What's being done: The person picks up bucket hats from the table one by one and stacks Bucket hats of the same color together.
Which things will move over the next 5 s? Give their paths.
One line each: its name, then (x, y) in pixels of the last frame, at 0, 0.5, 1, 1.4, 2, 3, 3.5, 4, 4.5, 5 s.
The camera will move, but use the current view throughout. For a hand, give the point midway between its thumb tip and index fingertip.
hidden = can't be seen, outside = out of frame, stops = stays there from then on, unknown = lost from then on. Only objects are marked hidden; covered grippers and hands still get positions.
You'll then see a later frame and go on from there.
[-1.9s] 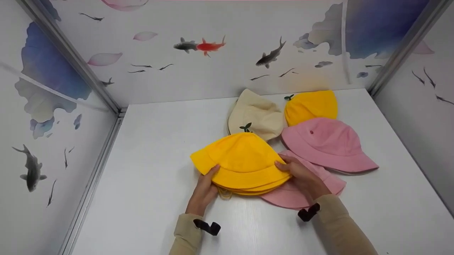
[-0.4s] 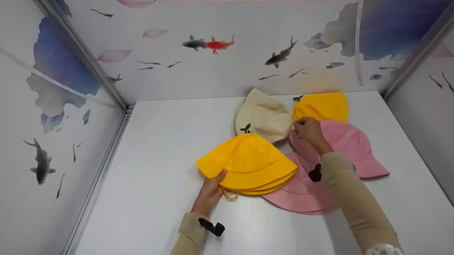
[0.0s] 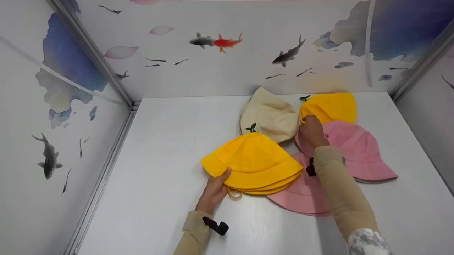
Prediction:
stack of yellow bucket hats: (252, 163) (252, 162) (252, 163) (251, 162) (251, 161) (249, 161) (241, 181) (247, 186) (258, 186) hidden
yellow bucket hat with sprout: (329, 108) (331, 112) (330, 102) (328, 93) (323, 108) (288, 147) (260, 149) (253, 152) (250, 151) (250, 160)
left hand: (232, 166) (232, 165) (233, 165) (232, 166) (232, 164) (232, 163) (231, 161) (216, 157) (229, 160) (231, 164)

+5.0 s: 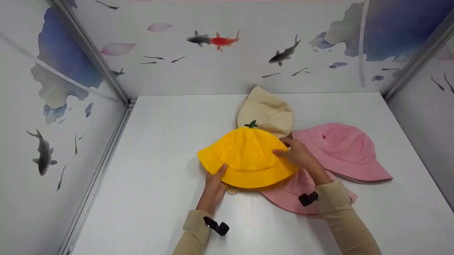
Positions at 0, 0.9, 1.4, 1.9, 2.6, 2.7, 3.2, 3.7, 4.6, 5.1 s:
yellow bucket hat with sprout: (247, 157) (237, 151) (227, 149) (220, 150) (212, 144) (208, 142) (205, 137) (208, 131) (207, 125) (207, 126)
light pink bucket hat: (297, 190) (297, 190) (297, 190) (297, 190) (297, 190) (297, 190) (297, 190) (297, 190) (306, 186) (300, 186)
left hand: (228, 161) (220, 152) (220, 154) (222, 162) (213, 160) (209, 159) (203, 157) (208, 151) (211, 150) (244, 169)
right hand: (278, 147) (267, 159) (253, 160) (238, 165) (244, 172) (251, 174) (284, 172) (324, 175) (332, 184) (329, 185)

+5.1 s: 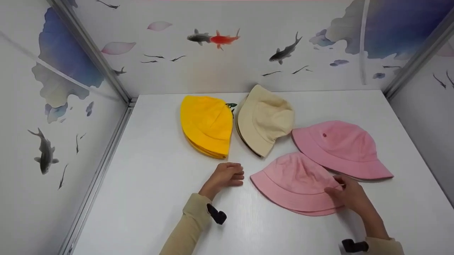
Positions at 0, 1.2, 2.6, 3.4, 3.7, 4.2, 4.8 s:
light pink bucket hat: (298, 183) (270, 173) (255, 167) stops
darker pink bucket hat with emblem: (342, 148) (342, 148) (342, 148) (339, 149) (335, 151) (340, 151) (355, 148)
left hand: (245, 167) (251, 170) (238, 166) (234, 169) stops
right hand: (329, 183) (303, 176) (335, 159) (379, 164) (370, 167) (373, 163) (372, 151)

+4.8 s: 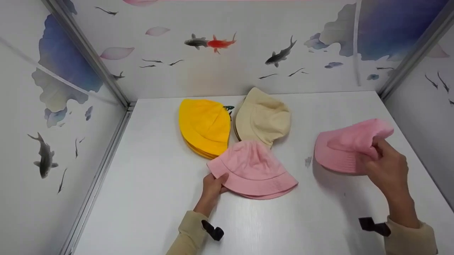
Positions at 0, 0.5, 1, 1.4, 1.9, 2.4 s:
darker pink bucket hat with emblem: (350, 147) (309, 152) (247, 163) (252, 168) (270, 176) (277, 186)
right hand: (366, 151) (330, 155) (282, 163) (287, 170) (297, 168) (303, 176)

